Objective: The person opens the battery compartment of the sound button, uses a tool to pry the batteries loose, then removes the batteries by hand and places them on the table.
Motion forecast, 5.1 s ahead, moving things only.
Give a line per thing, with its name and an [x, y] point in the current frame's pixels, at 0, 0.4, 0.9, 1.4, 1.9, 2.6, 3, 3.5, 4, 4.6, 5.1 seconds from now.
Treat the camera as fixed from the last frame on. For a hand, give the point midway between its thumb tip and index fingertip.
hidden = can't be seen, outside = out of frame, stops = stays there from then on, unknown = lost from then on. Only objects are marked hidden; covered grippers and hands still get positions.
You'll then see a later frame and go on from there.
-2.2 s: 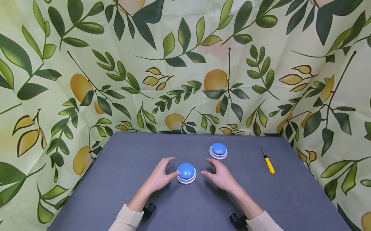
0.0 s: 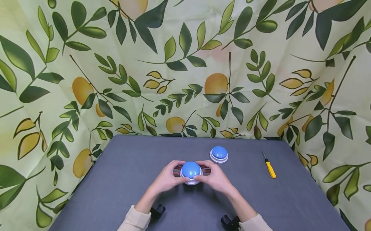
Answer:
blue and white sound button: [191, 172] [193, 168] [197, 164] [197, 157] [197, 160] [199, 162] [200, 160] [198, 161] [197, 162] [198, 163] [198, 165]
left hand: [190, 173] [192, 168] [194, 166] [194, 157] [195, 159] [196, 159] [198, 157] [202, 162] [202, 163] [204, 165] [204, 166]
right hand: [196, 172] [199, 167] [205, 163] [207, 159] [205, 160] [208, 160] [209, 158] [206, 162] [207, 160] [206, 161] [204, 162]

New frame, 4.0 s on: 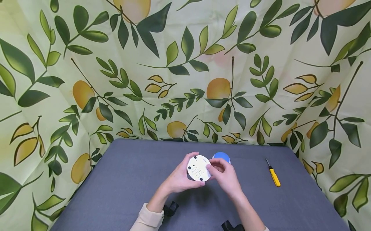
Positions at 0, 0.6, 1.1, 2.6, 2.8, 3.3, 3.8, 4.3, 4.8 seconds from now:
blue and white sound button: [199, 168] [200, 169] [200, 171] [185, 165] [183, 164] [180, 162] stops
white battery cover: [205, 164] [207, 166] [207, 167] [189, 159] [188, 158] [188, 156] [192, 149] [191, 150] [191, 154]
left hand: [204, 170] [206, 171] [206, 173] [190, 166] [187, 165] [184, 163] stops
right hand: [209, 166] [208, 167] [206, 169] [194, 162] [193, 161] [193, 156] [197, 149] [195, 150] [195, 155]

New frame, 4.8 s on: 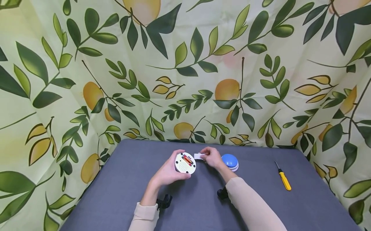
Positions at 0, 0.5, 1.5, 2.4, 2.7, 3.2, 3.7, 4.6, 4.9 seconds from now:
yellow-handled screwdriver: [283, 178] [283, 178] [283, 178] [283, 178] [283, 178] [283, 178] [284, 177] [276, 171] [272, 169]
right hand: [202, 157] [202, 157] [212, 160] [250, 182] [264, 181] [284, 176] [288, 181] [282, 173] [277, 170]

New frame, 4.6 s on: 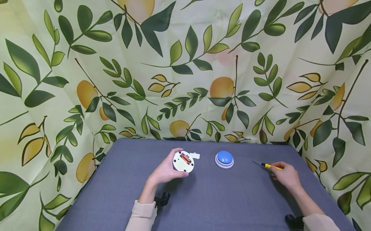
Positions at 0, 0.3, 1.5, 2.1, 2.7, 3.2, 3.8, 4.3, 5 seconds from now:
blue and white sound button: [183, 162] [184, 162] [185, 162] [186, 163] [187, 163] [188, 163] stops
yellow-handled screwdriver: [269, 166] [265, 165] [243, 156] [231, 154] [221, 153] [218, 156] [220, 158] stops
left hand: [187, 163] [188, 164] [190, 164] [190, 163] [191, 164] [192, 165] [193, 166] stops
right hand: [275, 169] [270, 166] [248, 158] [236, 155] [226, 154] [222, 158] [223, 158] [223, 157] [222, 160]

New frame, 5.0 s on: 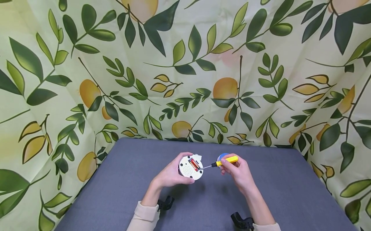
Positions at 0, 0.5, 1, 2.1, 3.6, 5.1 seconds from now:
yellow-handled screwdriver: [220, 163] [220, 163] [220, 162] [219, 160] [212, 152] [211, 153]
right hand: [224, 163] [223, 165] [224, 164] [223, 160] [215, 150] [213, 150]

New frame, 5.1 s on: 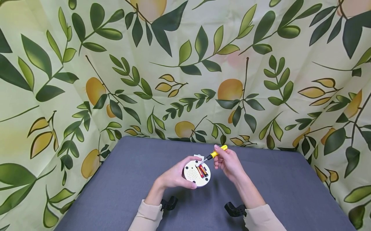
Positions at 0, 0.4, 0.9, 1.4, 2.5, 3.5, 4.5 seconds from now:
blue and white sound button: [197, 173] [196, 172] [196, 172] [197, 173] [194, 167] stops
yellow-handled screwdriver: [214, 154] [216, 153] [216, 154] [216, 154] [229, 167] [262, 177] [287, 177]
left hand: [200, 174] [200, 173] [199, 173] [200, 174] [197, 169] stops
right hand: [217, 151] [219, 151] [220, 152] [218, 151] [232, 169] [267, 179] [294, 180]

